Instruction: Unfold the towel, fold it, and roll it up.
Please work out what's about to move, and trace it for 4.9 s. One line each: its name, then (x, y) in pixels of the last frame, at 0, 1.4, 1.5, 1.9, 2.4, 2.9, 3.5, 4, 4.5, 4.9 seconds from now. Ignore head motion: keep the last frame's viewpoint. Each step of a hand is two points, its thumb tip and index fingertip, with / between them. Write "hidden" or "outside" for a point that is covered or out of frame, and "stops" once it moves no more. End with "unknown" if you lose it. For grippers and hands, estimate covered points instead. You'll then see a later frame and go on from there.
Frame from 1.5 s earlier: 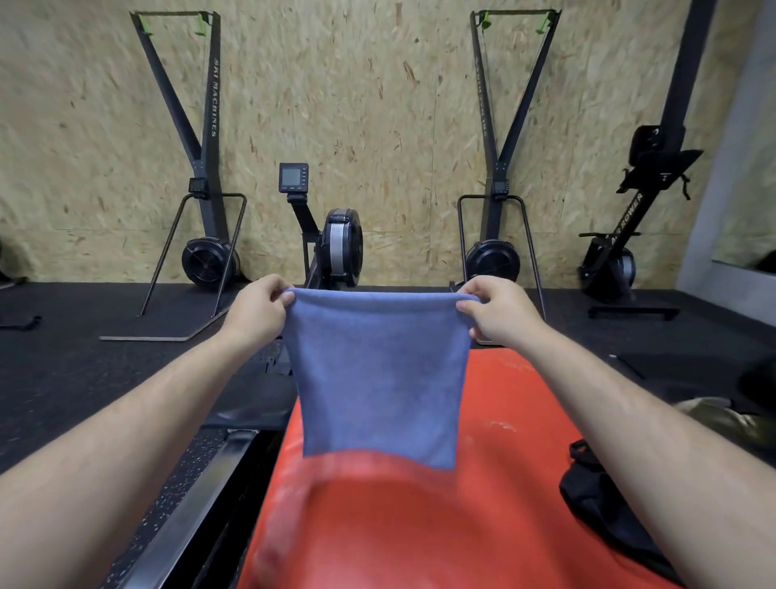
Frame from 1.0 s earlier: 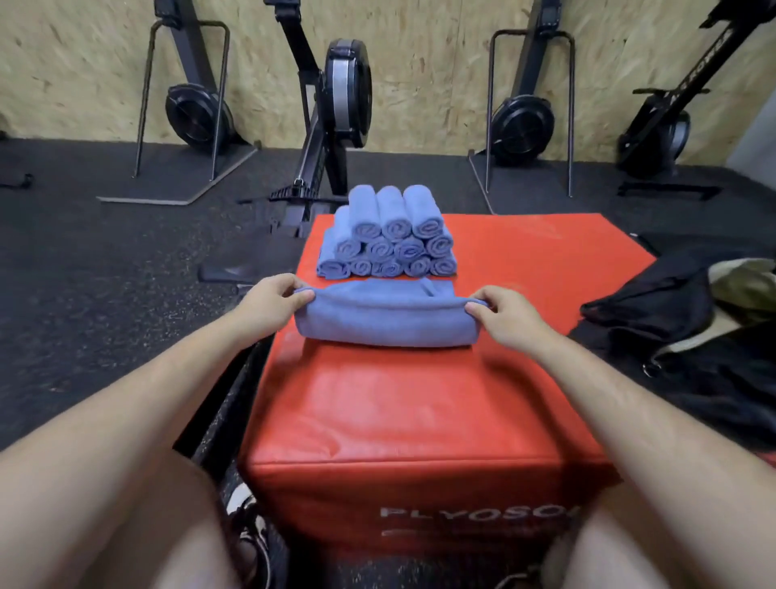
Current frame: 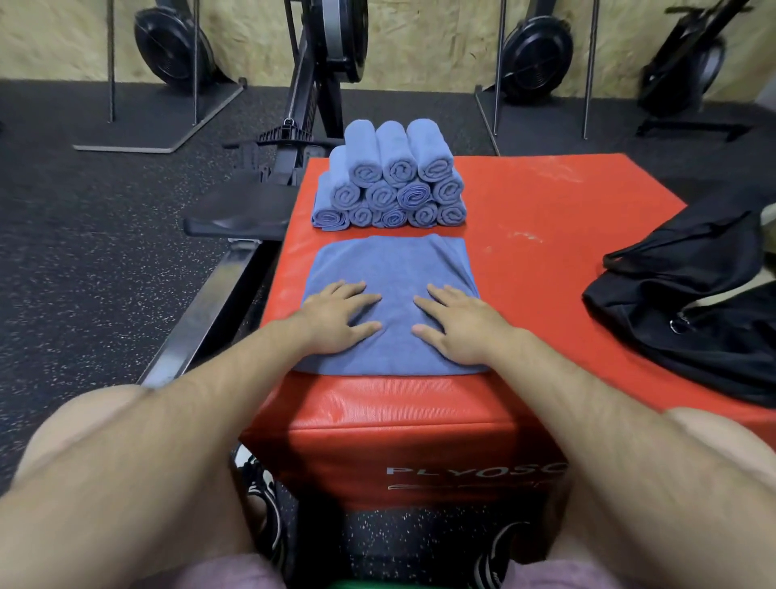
blue towel: (390, 304) (397, 328) (397, 328) (399, 330) (396, 327) (397, 330) (392, 328) (391, 296) (390, 288) (394, 246)
left hand: (384, 328)/(378, 296) (321, 240)/(330, 233) (329, 246)/(333, 244) (336, 256)/(325, 254) (319, 235)/(317, 230) (331, 256)/(325, 255) (328, 247)/(327, 250) (305, 210)/(312, 204) (263, 192)/(267, 200) (247, 111)/(250, 120)
right hand: (416, 328)/(417, 294) (454, 250)/(461, 246) (454, 250)/(461, 246) (453, 251)/(460, 248) (455, 251)/(463, 248) (467, 240)/(469, 245) (456, 249)/(458, 251) (472, 219)/(469, 208) (510, 202)/(507, 209) (535, 109)/(529, 118)

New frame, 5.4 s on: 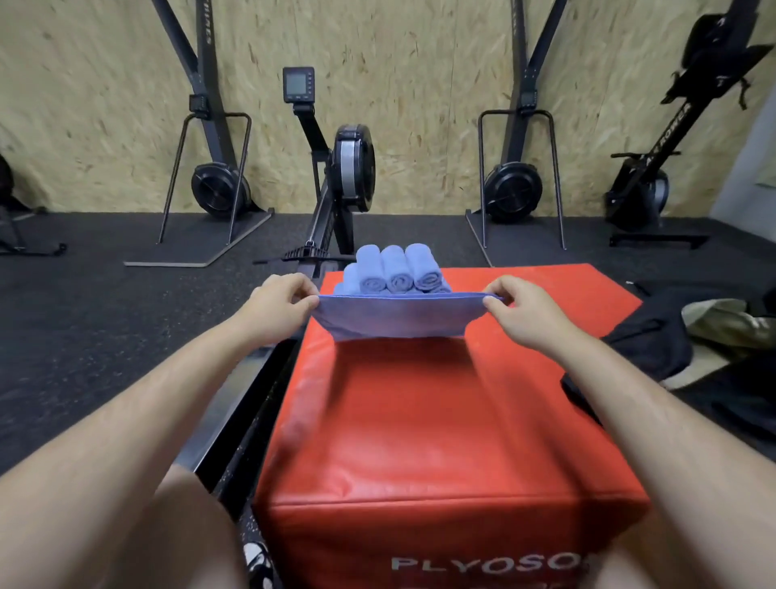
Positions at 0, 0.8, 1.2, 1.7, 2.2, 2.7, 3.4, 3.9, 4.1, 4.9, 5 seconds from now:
blue towel: (400, 316) (401, 411) (400, 407) (399, 399) (397, 398) (398, 400) (390, 391) (397, 398) (397, 402) (394, 395) (395, 395)
left hand: (314, 301)/(313, 306) (321, 376)/(319, 382) (327, 378)/(329, 382) (331, 364)/(331, 367) (390, 387)/(393, 366) (349, 385)/(343, 364) (370, 391)/(366, 383) (385, 433)/(379, 427) (379, 473)/(374, 456) (356, 429)/(367, 423) (356, 429)/(371, 418)
right hand: (491, 301)/(484, 303) (485, 381)/(483, 387) (467, 378)/(467, 381) (461, 363)/(469, 364) (397, 390)/(398, 367) (444, 385)/(453, 364) (380, 410)/(392, 400) (419, 420)/(409, 415) (422, 475)/(417, 456) (433, 428)/(427, 429) (431, 428)/(428, 429)

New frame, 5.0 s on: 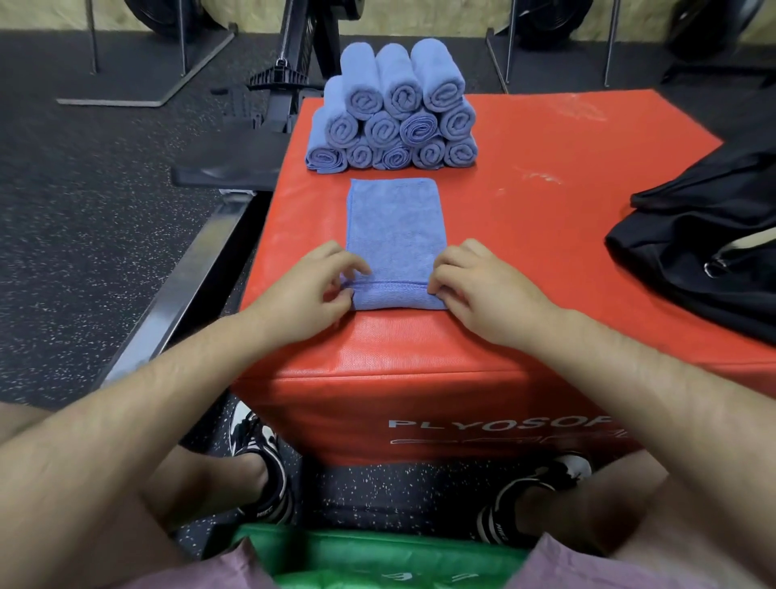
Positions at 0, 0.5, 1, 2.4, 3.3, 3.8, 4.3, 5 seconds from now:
blue towel: (395, 249) (398, 247) (397, 248) (399, 260) (396, 247) (395, 234) (389, 192) (376, 177)
left hand: (345, 290)/(364, 278) (357, 301)/(365, 287) (351, 273)/(366, 272) (360, 272)/(368, 257) (369, 256)/(369, 237) (381, 234)/(384, 222) (371, 219)/(378, 167) (365, 195)/(362, 155)
right hand: (441, 290)/(437, 292) (450, 294)/(437, 283) (455, 278)/(438, 282) (445, 275)/(441, 257) (428, 260)/(423, 228) (421, 226)/(403, 215) (417, 213)/(405, 171) (392, 187)/(400, 151)

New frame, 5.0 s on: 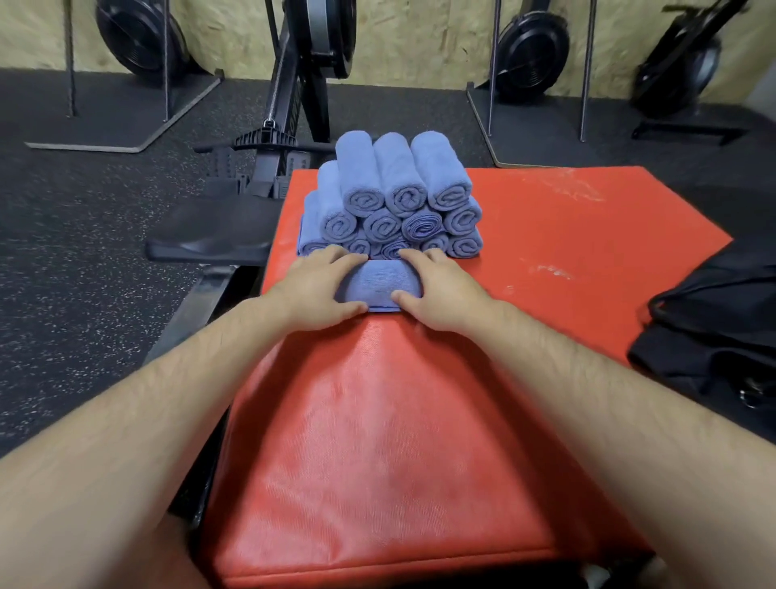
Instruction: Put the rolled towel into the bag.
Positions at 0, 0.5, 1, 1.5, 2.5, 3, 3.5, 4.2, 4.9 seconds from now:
blue towel: (380, 285) (383, 310) stops
black duffel bag: (715, 340) (715, 340) (715, 340) (714, 330) (553, 351) (550, 344) (568, 343) (581, 354) (587, 364)
left hand: (366, 303)/(362, 255) (568, 310)/(562, 272) outside (696, 367)/(685, 322) (582, 305)/(577, 280) (534, 281)/(504, 248) (472, 222)/(496, 193) (506, 260)/(522, 228) (397, 306)/(399, 285)
right hand: (396, 294)/(403, 251) (571, 299)/(570, 273) outside (706, 367)/(712, 338) (572, 316)/(567, 291) (606, 313)/(615, 304) (772, 327)/(718, 286) (706, 320)/(710, 269) (412, 320)/(408, 291)

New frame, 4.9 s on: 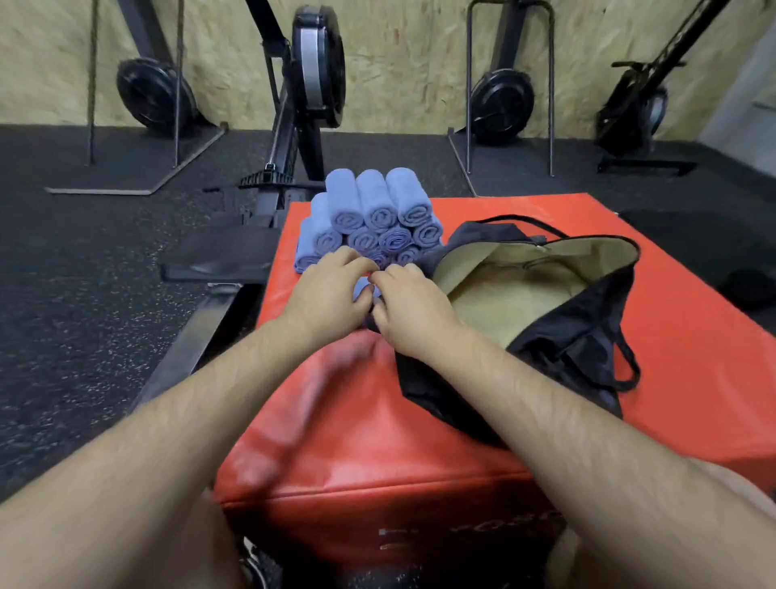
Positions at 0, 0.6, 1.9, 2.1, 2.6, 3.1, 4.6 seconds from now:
blue towel: (364, 291) (342, 295) (535, 298) (533, 297) (517, 303) (513, 294) hidden
left hand: (366, 288)/(370, 276) (344, 306)/(335, 280) (516, 312)/(509, 285) (515, 308)/(506, 288) (505, 317)/(485, 279) (504, 312)/(489, 276) (467, 254)/(467, 247)
right hand: (379, 300)/(376, 280) (355, 294)/(355, 275) (545, 323)/(543, 285) (548, 327)/(551, 289) (542, 317)/(546, 296) (533, 309)/(539, 288) (484, 243)/(487, 241)

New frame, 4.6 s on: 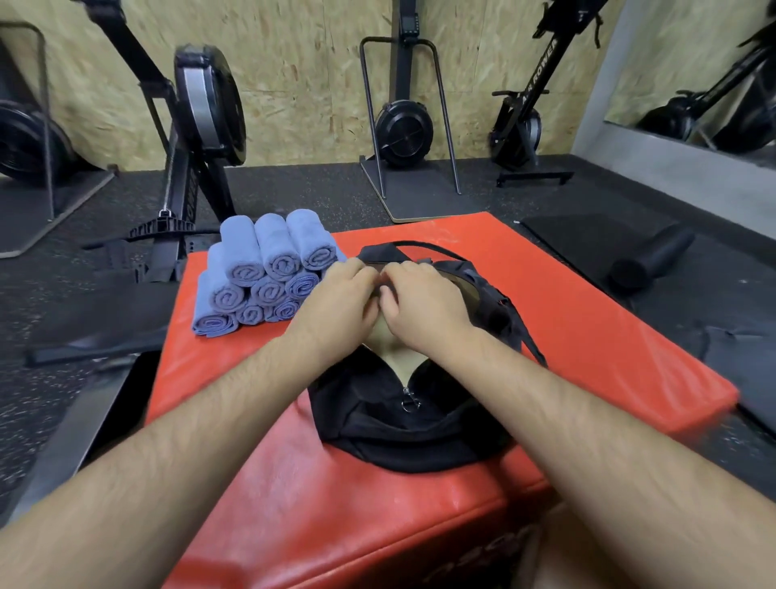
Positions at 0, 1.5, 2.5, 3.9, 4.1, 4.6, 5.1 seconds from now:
rolled blue towel: (312, 238) (406, 286) (408, 315) hidden hidden hidden hidden
rolled blue towel: (276, 247) (276, 247) (276, 247) (270, 233) (274, 233) (371, 269) (417, 336)
left hand: (371, 298)/(371, 290) (383, 306)/(394, 275) (388, 331)/(393, 319) (273, 253)/(264, 265) (269, 254)/(272, 259) (370, 300)/(354, 269) (403, 352)/(408, 321)
right hand: (386, 285)/(389, 281) (433, 296)/(426, 240) (430, 319)/(422, 307) (278, 248)/(286, 243) (277, 242)/(283, 255) (391, 292)/(389, 271) (436, 350)/(436, 316)

